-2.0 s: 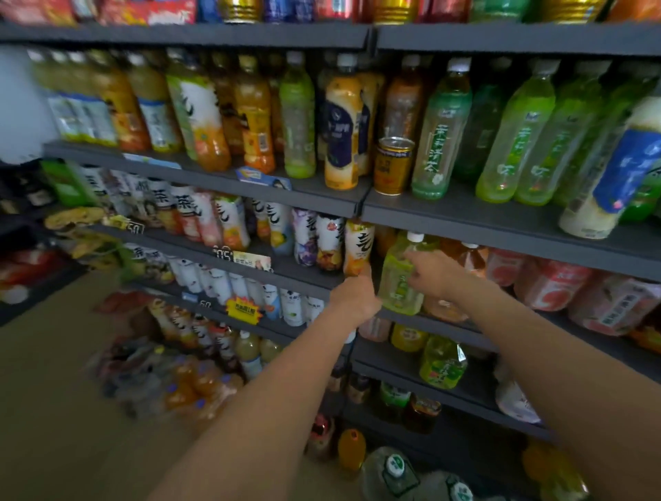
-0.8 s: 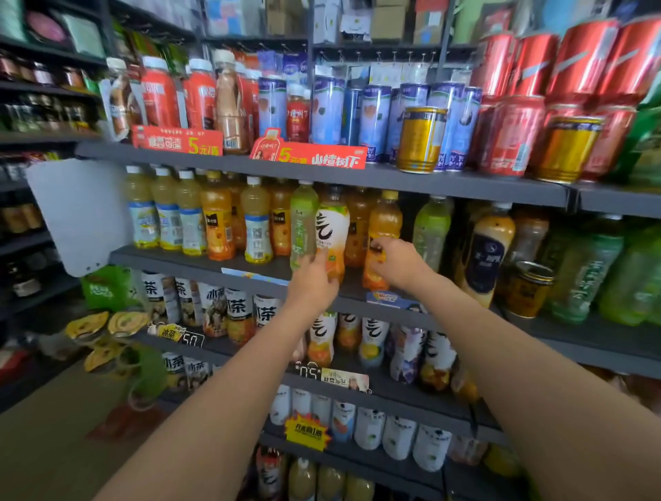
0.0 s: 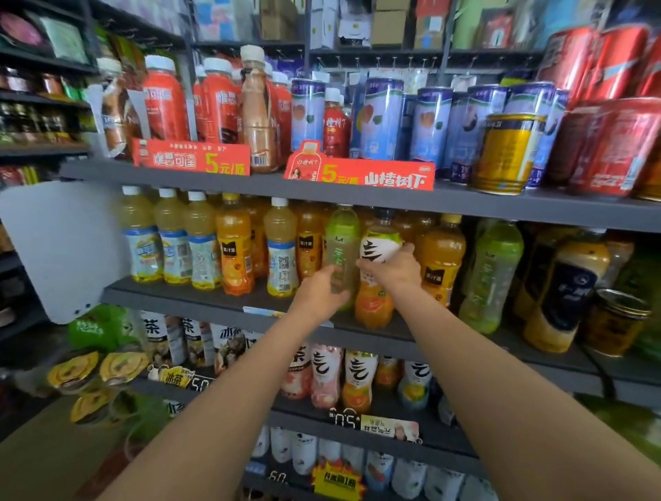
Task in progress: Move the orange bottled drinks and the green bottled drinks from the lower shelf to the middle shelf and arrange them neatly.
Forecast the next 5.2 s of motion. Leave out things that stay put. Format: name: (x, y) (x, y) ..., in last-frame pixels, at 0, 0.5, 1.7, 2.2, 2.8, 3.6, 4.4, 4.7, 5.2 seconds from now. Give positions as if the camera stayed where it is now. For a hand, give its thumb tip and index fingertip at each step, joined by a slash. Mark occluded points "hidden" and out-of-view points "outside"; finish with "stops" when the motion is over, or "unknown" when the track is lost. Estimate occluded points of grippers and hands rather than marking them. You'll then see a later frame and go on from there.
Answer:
orange sparkling drink bottle with white label and black cap: (378, 271) (398, 262) (393, 383) stops
orange juice bottle with yellow cap: (439, 264) (439, 264) (439, 264) (439, 264) (439, 264) (394, 265) (407, 268) (360, 266) (310, 258)
light green tea bottle with white cap: (342, 251) (342, 251) (342, 251) (342, 251) (342, 251) (342, 252) (383, 258) (389, 260) (389, 260)
left hand: (348, 291)/(342, 270) (392, 322)/(375, 299) (354, 414)/(359, 390) (357, 409)/(363, 391) (410, 303)/(409, 296) (355, 274)/(325, 265) (389, 289)/(368, 274) (345, 294)/(334, 272) (256, 270)/(247, 260)
right hand: (358, 258)/(401, 246) (377, 272)/(410, 243) (379, 385)/(409, 368) (388, 386)/(404, 383) (431, 291)/(442, 294) (373, 271)/(407, 268) (384, 286)/(417, 270) (337, 293)/(371, 265) (290, 265)/(321, 259)

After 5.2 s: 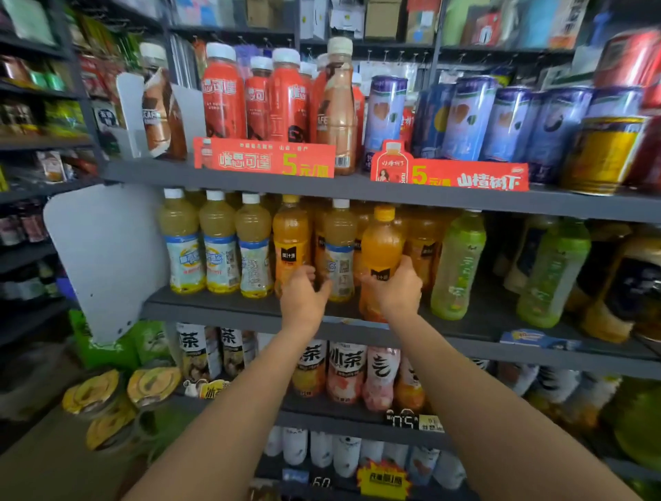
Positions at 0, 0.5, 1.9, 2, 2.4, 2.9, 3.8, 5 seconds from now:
pale yellow drink bottle with blue and white label: (340, 251) (340, 251) (341, 250) (344, 251) (285, 245) (222, 252) (206, 253) (289, 247)
orange juice bottle with yellow cap: (292, 243) (292, 243) (292, 243) (292, 243) (289, 243) (286, 243) (293, 248) (328, 254)
left hand: (327, 277)/(312, 267) (319, 276)/(308, 265) (275, 279)/(284, 257) (279, 281)/(285, 258) (291, 273)/(284, 254) (228, 269)/(217, 251) (211, 263)/(200, 249) (294, 256)/(278, 254)
right hand: (364, 271)/(392, 263) (373, 264)/(402, 258) (319, 261)/(348, 263) (319, 263)/(349, 264) (274, 272)/(302, 259) (249, 285)/(272, 273) (259, 275)/(263, 269) (309, 269)/(338, 260)

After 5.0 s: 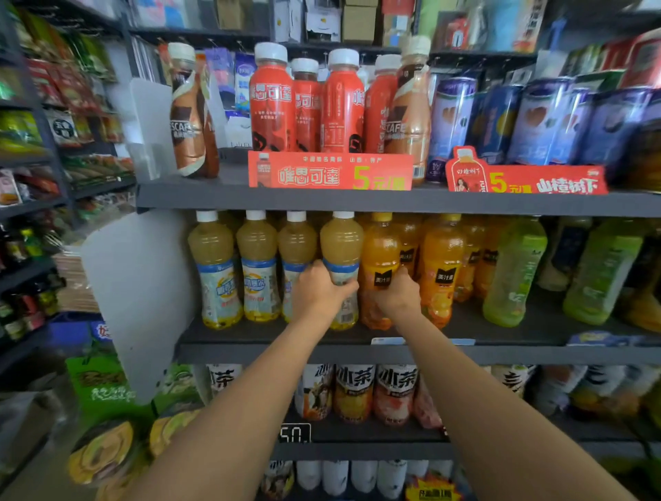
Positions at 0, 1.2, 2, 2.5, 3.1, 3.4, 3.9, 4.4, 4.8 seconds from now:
orange juice bottle with yellow cap: (442, 269) (442, 269) (413, 265) stops
light green tea bottle with white cap: (514, 272) (514, 272) (514, 272) (514, 272) (518, 267) (511, 264) (561, 273) outside outside
left hand: (355, 277)/(334, 276) (354, 301)/(355, 289) (394, 313)/(392, 291) (393, 317)/(388, 290) (465, 298)/(465, 286) (487, 295)/(482, 282) (595, 298)/(544, 265) outside outside
right hand: (366, 289)/(391, 276) (389, 299)/(398, 292) (396, 301)/(425, 284) (403, 300)/(424, 282) (503, 291)/(543, 290) (497, 287)/(529, 281) (549, 296)/(548, 289) outside outside

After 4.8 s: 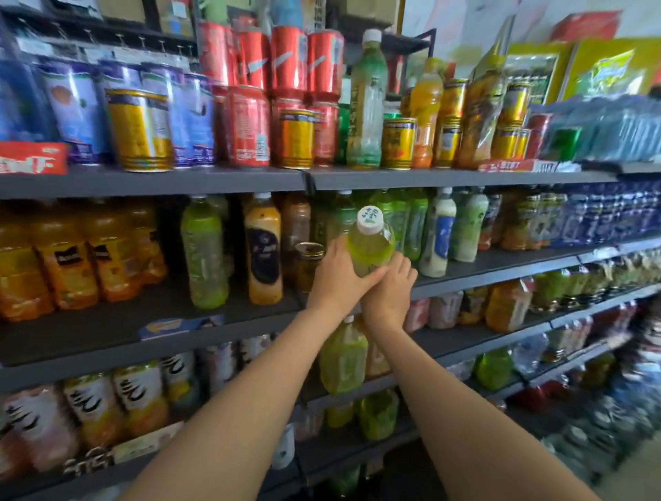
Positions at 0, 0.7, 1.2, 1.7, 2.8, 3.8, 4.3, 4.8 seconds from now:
light green tea bottle with white cap: (370, 248) (392, 230) stops
light green tea bottle with white cap: (205, 252) (205, 252) (205, 252) (205, 252) (220, 234) (434, 239) (428, 236) (425, 232)
cream milk tea bottle with blue label: (438, 232) (438, 232) (438, 232) (438, 232) (438, 232) (444, 230) (432, 233) (452, 230)
left hand: (388, 265)/(357, 236) (397, 243)/(376, 239) (372, 251)/(363, 242) (183, 269)/(177, 256) (183, 253)/(187, 241) (452, 249)/(421, 248) (441, 243)/(415, 245) (437, 239)/(413, 241)
right hand: (380, 268)/(387, 257) (396, 250)/(402, 246) (388, 251)/(395, 245) (209, 267)/(226, 251) (214, 269)/(233, 247) (451, 258)/(454, 248) (434, 250)/(442, 246) (449, 250)/(460, 245)

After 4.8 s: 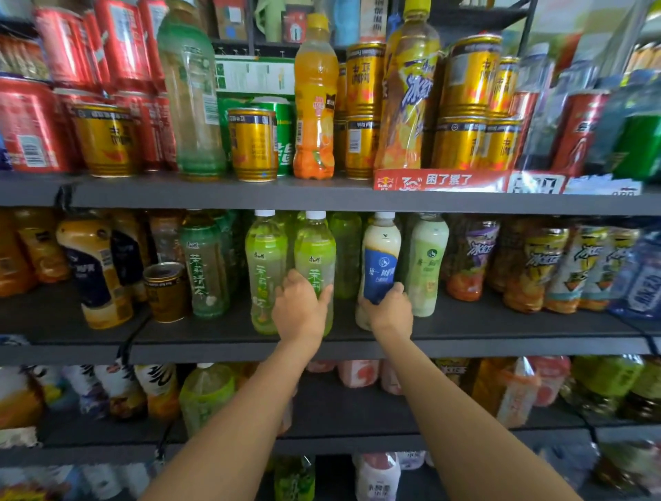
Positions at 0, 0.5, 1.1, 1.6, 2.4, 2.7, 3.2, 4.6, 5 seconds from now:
cream milk tea bottle with blue label: (379, 269) (379, 271) (379, 271) (379, 271) (378, 261) (393, 283) (475, 305) (141, 486) outside
left hand: (328, 281)/(295, 279) (305, 289)/(291, 278) (267, 296)/(246, 291) (266, 302)/(246, 295) (373, 298)/(351, 276) (416, 312)/(376, 285) (526, 360)/(448, 310) outside/(71, 482) outside
right hand: (363, 297)/(390, 291) (312, 308)/(331, 293) (311, 301)/(328, 291) (303, 305)/(325, 290) (368, 298)/(387, 294) (389, 313)/(399, 306) (467, 371)/(496, 341) outside outside

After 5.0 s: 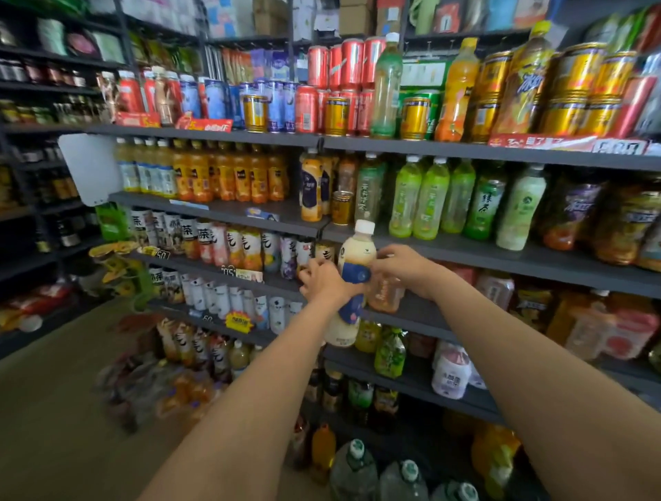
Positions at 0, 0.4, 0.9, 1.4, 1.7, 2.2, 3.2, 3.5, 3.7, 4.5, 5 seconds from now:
cream milk tea bottle with blue label: (352, 283) (421, 339) (524, 370) (495, 318) (431, 302) (310, 257) (195, 188) (230, 178) (264, 169) (288, 181) (297, 183)
left hand: (369, 282)/(335, 273) (438, 345)/(405, 310) (538, 350)/(522, 335) (534, 336)/(495, 298) (451, 311)/(418, 281) (326, 262)/(304, 247) (201, 200)/(189, 186) (230, 190)/(226, 176) (258, 182)/(261, 169) (288, 190)/(284, 185) (293, 199)/(289, 195)
right hand: (369, 273)/(370, 266) (423, 296)/(431, 303) (506, 320)/(534, 335) (502, 265)/(533, 273) (436, 246)/(460, 257) (302, 209)/(324, 218) (176, 186)/(201, 176) (212, 176)/(235, 168) (249, 173)/(270, 158) (301, 177)/(317, 180) (299, 198)/(317, 196)

